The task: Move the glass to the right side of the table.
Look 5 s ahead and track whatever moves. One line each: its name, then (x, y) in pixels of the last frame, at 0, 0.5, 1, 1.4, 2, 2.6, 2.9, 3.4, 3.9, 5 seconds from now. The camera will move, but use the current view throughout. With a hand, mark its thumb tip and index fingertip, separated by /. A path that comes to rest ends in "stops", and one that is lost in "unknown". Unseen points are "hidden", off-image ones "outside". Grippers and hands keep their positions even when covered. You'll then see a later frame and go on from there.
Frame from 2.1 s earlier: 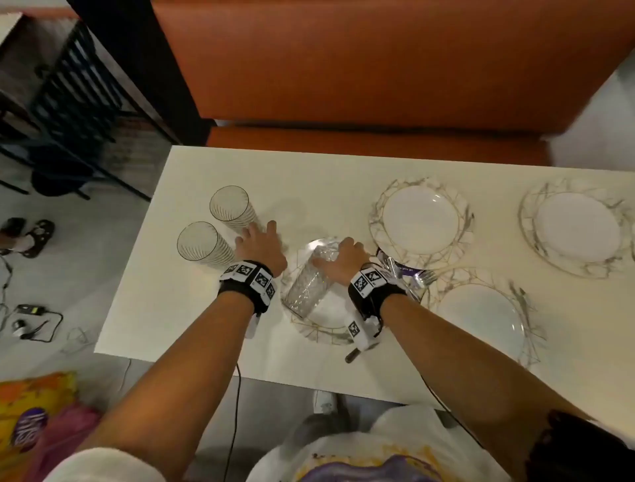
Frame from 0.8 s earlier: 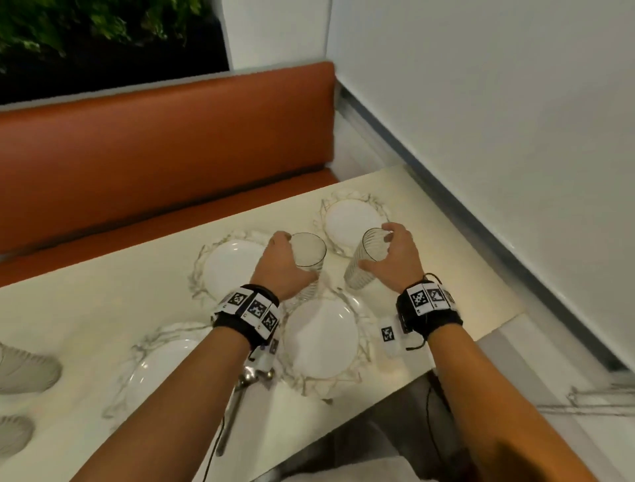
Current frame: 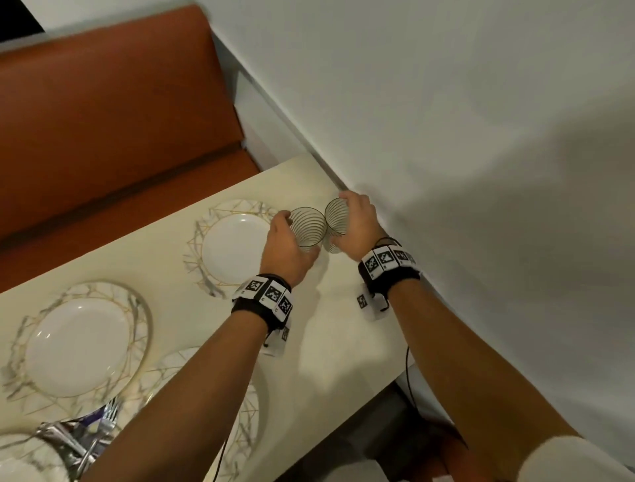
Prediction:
clear ribbed glass: (337, 223) (332, 199) (331, 188) stops
clear ribbed glass: (307, 229) (300, 212) (300, 202) (302, 208) stops
clear ribbed glass: outside outside outside outside outside outside outside outside (310, 265) (353, 218)
clear ribbed glass: outside outside outside outside outside outside outside outside (248, 272) (322, 234)
left hand: (319, 248)/(286, 214) (316, 229)/(280, 197) (319, 215)/(279, 185) (273, 244)/(244, 217) outside outside outside outside (252, 310)/(213, 266) (343, 250)/(302, 226)
right hand: (330, 236)/(342, 197) (326, 211)/(342, 171) (328, 199)/(342, 174) (298, 219)/(295, 197) outside outside outside outside (288, 287)/(317, 243) (346, 241)/(365, 198)

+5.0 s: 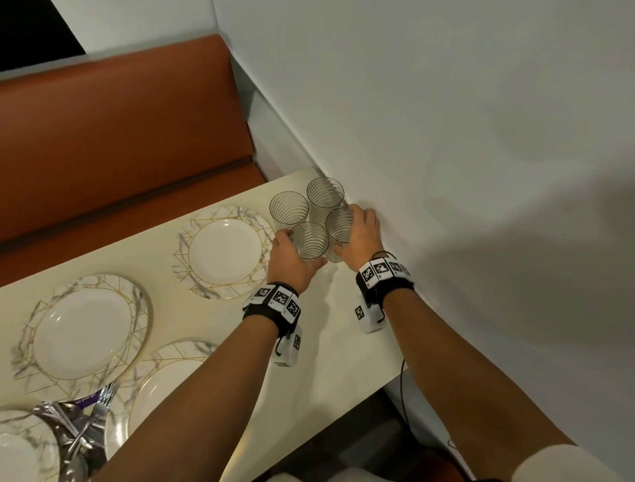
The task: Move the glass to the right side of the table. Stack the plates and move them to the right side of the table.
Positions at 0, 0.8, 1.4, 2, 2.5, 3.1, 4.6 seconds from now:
clear ribbed glass: (311, 242) (323, 240) (332, 239) stops
white marble-patterned plate: (225, 250) (225, 250) (225, 250) (152, 254) (48, 344) (43, 370) outside
white marble-patterned plate: (81, 333) (81, 333) (81, 333) (81, 333) (75, 338) (68, 359) hidden
white marble-patterned plate: (164, 396) (164, 396) (164, 396) (164, 396) (164, 396) (192, 402) (57, 381)
left hand: (326, 258)/(290, 233) (217, 288)/(218, 282) (100, 351)/(106, 343) (29, 345)/(38, 344) outside outside outside
right hand: (331, 250)/(351, 209) (272, 247)/(260, 240) (249, 274)/(273, 268) (192, 269)/(198, 267) (105, 343)/(118, 333) (226, 383)/(249, 360) (115, 350)/(125, 327)

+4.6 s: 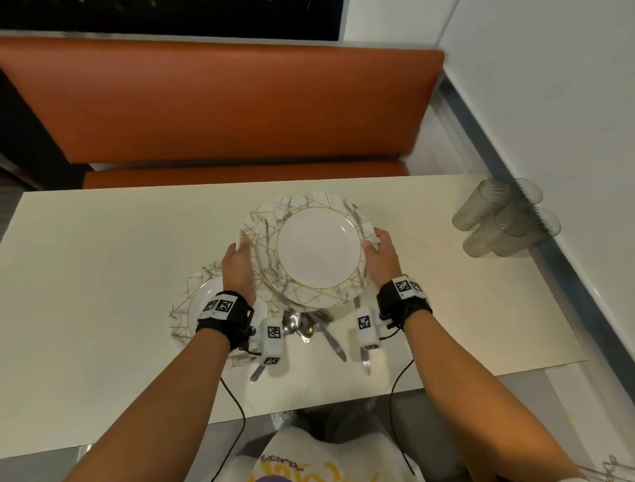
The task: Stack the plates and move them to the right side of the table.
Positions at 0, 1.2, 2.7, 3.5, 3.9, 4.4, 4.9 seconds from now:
white marble-patterned plate: (260, 244) (226, 217) hidden hidden hidden hidden hidden
white marble-patterned plate: (317, 248) (306, 234) (222, 240) (120, 292) (92, 273) (108, 283) hidden
white marble-patterned plate: (214, 306) (214, 306) (214, 306) (220, 314) (215, 270) (163, 276) (157, 281)
left hand: (243, 237)/(241, 244) (193, 211)/(179, 207) (184, 243)/(160, 237) (53, 301)/(22, 290) (20, 278)/outside (82, 279)/(74, 260) (95, 266)/(86, 252)
right hand: (368, 242)/(370, 230) (348, 221)/(350, 227) (275, 213)/(270, 205) (248, 284)/(262, 267) (255, 232)/(254, 222) (226, 252)/(228, 245) (224, 261)/(232, 250)

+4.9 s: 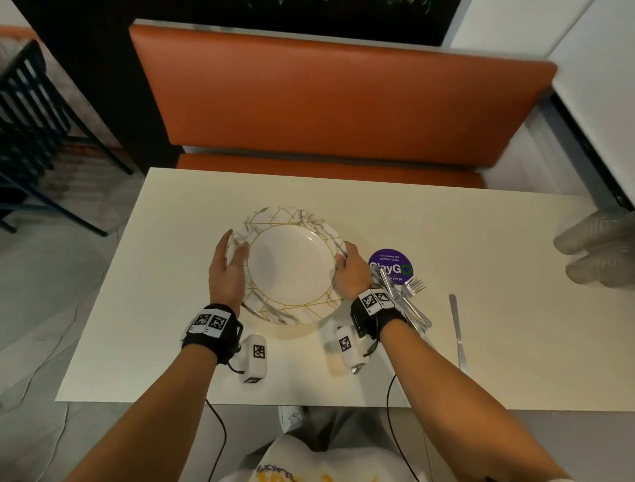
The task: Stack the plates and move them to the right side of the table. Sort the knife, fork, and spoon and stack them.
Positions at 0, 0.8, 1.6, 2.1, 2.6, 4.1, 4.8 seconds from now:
white marble-patterned plate: (291, 264) (424, 282) (557, 321) (586, 327) (596, 329) stops
silver table knife: (457, 331) (457, 331) (457, 331) (457, 331) hidden (425, 274) (374, 255)
left hand: (243, 244)/(231, 230) (393, 264)/(371, 243) (532, 302)/(503, 283) (555, 312)/(534, 297) (517, 294)/(526, 296) (423, 292)/(420, 290) (362, 246)/(358, 248)
right hand: (341, 254)/(345, 244) (462, 291)/(479, 278) (596, 341)/(613, 342) (628, 350)/outside (618, 338)/(632, 323) (428, 276)/(432, 271) (416, 273)/(413, 272)

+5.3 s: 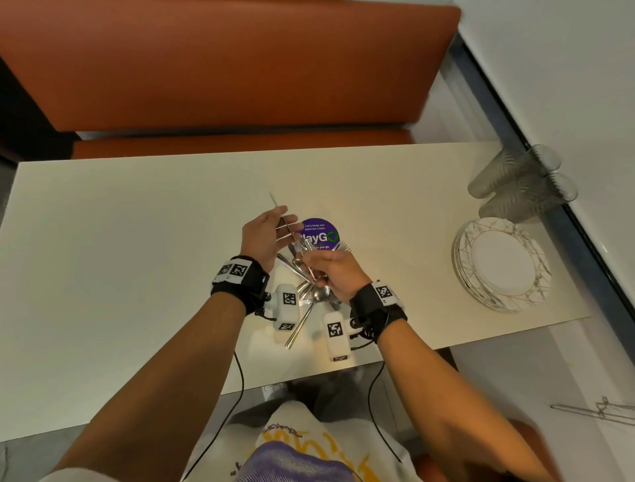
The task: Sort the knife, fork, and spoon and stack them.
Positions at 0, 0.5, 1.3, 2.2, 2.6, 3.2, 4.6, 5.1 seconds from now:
silver table knife: (286, 223) (294, 257) (293, 258) (330, 235) (327, 239) (287, 238) (243, 250) (275, 249)
silver table knife: hidden (338, 274) (350, 278) (336, 231) (331, 234) (287, 238) (242, 250) (274, 249)
silver table knife: (303, 302) (303, 302) (303, 302) (303, 302) (303, 302) (303, 302) (303, 237) (276, 245)
left hand: (281, 212)/(288, 213) (297, 251)/(307, 248) (295, 247)/(305, 245) (330, 229)/(345, 231) (327, 232)/(343, 233) (283, 240)/(299, 246) (239, 251)/(255, 252) (272, 244)/(287, 245)
right hand: (306, 257)/(302, 257) (360, 288)/(351, 284) (367, 292)/(369, 291) (343, 208)/(356, 200) (341, 199)/(339, 211) (333, 220)/(331, 222) (301, 220)/(302, 219) (282, 221)/(285, 220)

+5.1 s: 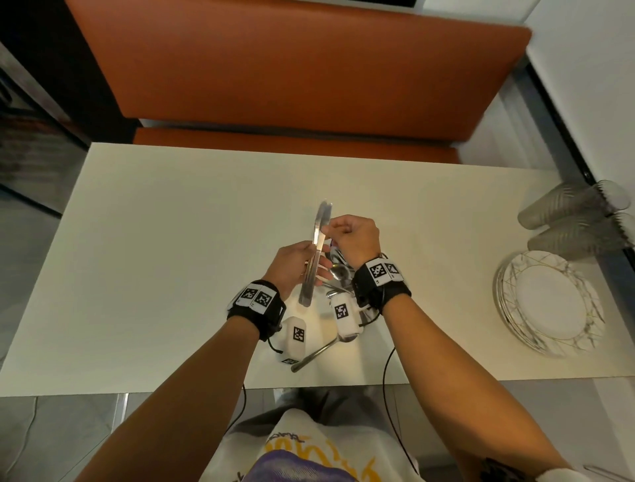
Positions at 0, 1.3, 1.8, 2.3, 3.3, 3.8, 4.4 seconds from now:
silver table knife: (315, 253) (296, 249) (302, 250) (291, 250) (286, 246) (289, 229) (323, 234)
silver table knife: (315, 253) (296, 249) (302, 250) (291, 250) (286, 246) (289, 229) (323, 234)
silver table knife: (316, 250) (295, 249) (301, 251) (290, 251) (286, 247) (289, 229) (322, 235)
silver table knife: hidden (346, 269) (346, 269) (335, 256) (329, 244) (339, 201) (336, 223)
left hand: (314, 249)/(327, 252) (296, 253)/(300, 258) (301, 253)/(309, 257) (289, 254)/(299, 258) (284, 249)/(295, 252) (289, 226)/(300, 229) (325, 228)/(335, 236)
right hand: (325, 228)/(328, 227) (337, 272)/(335, 245) (337, 256)/(340, 247) (328, 253)/(345, 253) (322, 243)/(330, 253) (339, 186)/(339, 187) (333, 205)/(342, 200)

